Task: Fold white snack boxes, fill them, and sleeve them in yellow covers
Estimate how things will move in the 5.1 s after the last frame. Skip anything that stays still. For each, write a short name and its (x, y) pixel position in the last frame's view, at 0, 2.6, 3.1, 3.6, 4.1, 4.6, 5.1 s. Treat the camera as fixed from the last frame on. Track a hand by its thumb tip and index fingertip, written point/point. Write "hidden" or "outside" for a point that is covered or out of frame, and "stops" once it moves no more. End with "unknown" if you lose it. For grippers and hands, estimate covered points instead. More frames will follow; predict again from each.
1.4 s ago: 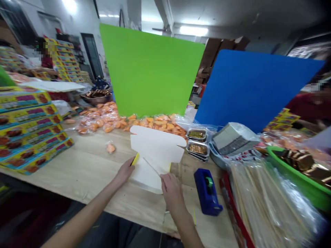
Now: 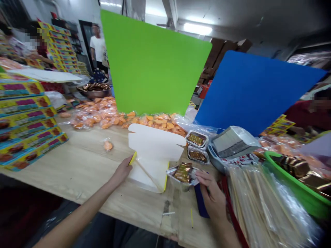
yellow printed snack box with white inside: (151, 167) (158, 150) (158, 150) (161, 177) (160, 176) stops
foil tray with gold packet: (184, 174) hidden (164, 181) stops
wrapped orange snack: (108, 145) (108, 145) (108, 145) (116, 143) (148, 163) (152, 168) (153, 167)
wrapped orange snack: hidden hidden (102, 135) (111, 145) (145, 174) (148, 181) (146, 180)
left hand: (130, 167)/(134, 155) (84, 125)/(80, 123) (108, 137)/(107, 132) (117, 146)/(115, 145) (148, 177)/(143, 162) (149, 187)/(151, 168) (147, 146)/(148, 142)

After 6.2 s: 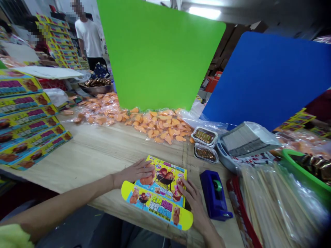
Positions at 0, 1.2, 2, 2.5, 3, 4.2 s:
left hand: (142, 185)/(153, 175) (144, 174)/(145, 177) (134, 163)/(125, 170) (135, 165)/(130, 175) (133, 171)/(127, 179) (138, 193)/(146, 177)
right hand: (179, 207)/(178, 188) (192, 178)/(183, 176) (181, 192)/(182, 177) (181, 190)/(183, 176) (181, 191)/(182, 176) (181, 194)/(177, 183)

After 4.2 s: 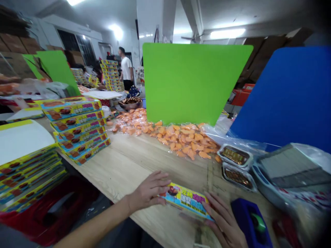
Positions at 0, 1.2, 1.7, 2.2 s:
yellow printed snack box with white inside: (187, 202) (201, 218) (200, 215) (202, 211)
left hand: (164, 205)/(172, 190) (187, 225)/(193, 213) (187, 224)/(193, 212) (188, 217)/(196, 210)

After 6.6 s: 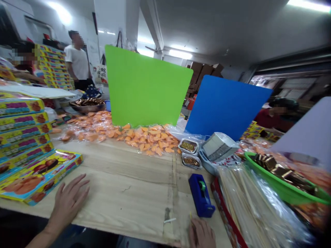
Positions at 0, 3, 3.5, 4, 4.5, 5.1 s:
thin stack of empty foil trays: hidden hidden (202, 177) (189, 190) (192, 191) (194, 193)
bundle of plastic-wrapped skewers: (253, 207) (253, 207) (253, 207) (246, 213) (237, 207) (243, 210)
right hand: (190, 227)/(191, 220) (230, 137)/(228, 139) (201, 191)/(197, 185) (257, 187)/(267, 188) (246, 204)/(247, 192) (248, 213)/(263, 202)

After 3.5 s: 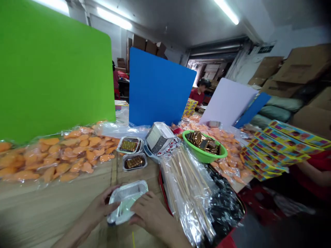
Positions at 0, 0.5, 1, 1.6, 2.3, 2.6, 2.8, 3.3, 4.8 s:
tall stack of foil trays: (160, 138) (160, 138) (160, 138) (160, 138) (160, 138) (160, 138) (160, 138) (160, 138) (83, 179)
thin stack of empty foil trays: (128, 202) (124, 212) (127, 212) (128, 215) (128, 214) (128, 209) (127, 206) (127, 207) (126, 212)
bundle of plastic-wrapped skewers: (186, 189) (184, 192) (177, 193) (180, 194) (178, 192) stops
left hand: (121, 197)/(122, 186) (112, 204)/(117, 197) (118, 200)/(116, 207) (118, 202)/(120, 203) (117, 201)/(118, 205) (114, 199)/(116, 205) (115, 197)/(117, 202) (119, 197)/(120, 202) unknown
right hand: (129, 220)/(124, 213) (189, 166)/(195, 162) (182, 186)/(183, 174) (183, 195)/(193, 177) (184, 158)/(184, 153) (177, 145)/(177, 143) (179, 144)/(178, 142) (180, 140)/(180, 135) (95, 174)/(95, 172)

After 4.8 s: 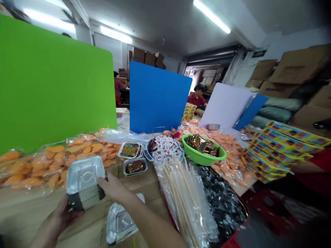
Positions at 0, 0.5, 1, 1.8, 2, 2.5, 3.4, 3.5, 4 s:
thin stack of empty foil trays: (124, 220) (124, 220) (124, 220) (124, 220) (124, 220) (124, 220) (132, 204) (131, 207) (124, 218)
single empty foil tray: hidden hidden hidden hidden hidden hidden hidden (136, 202) (143, 188)
bundle of plastic-wrapped skewers: (184, 198) (180, 199) (177, 188) (183, 200) (180, 199) (166, 182) stops
right hand: (97, 177)/(97, 176) (193, 180)/(200, 183) unknown

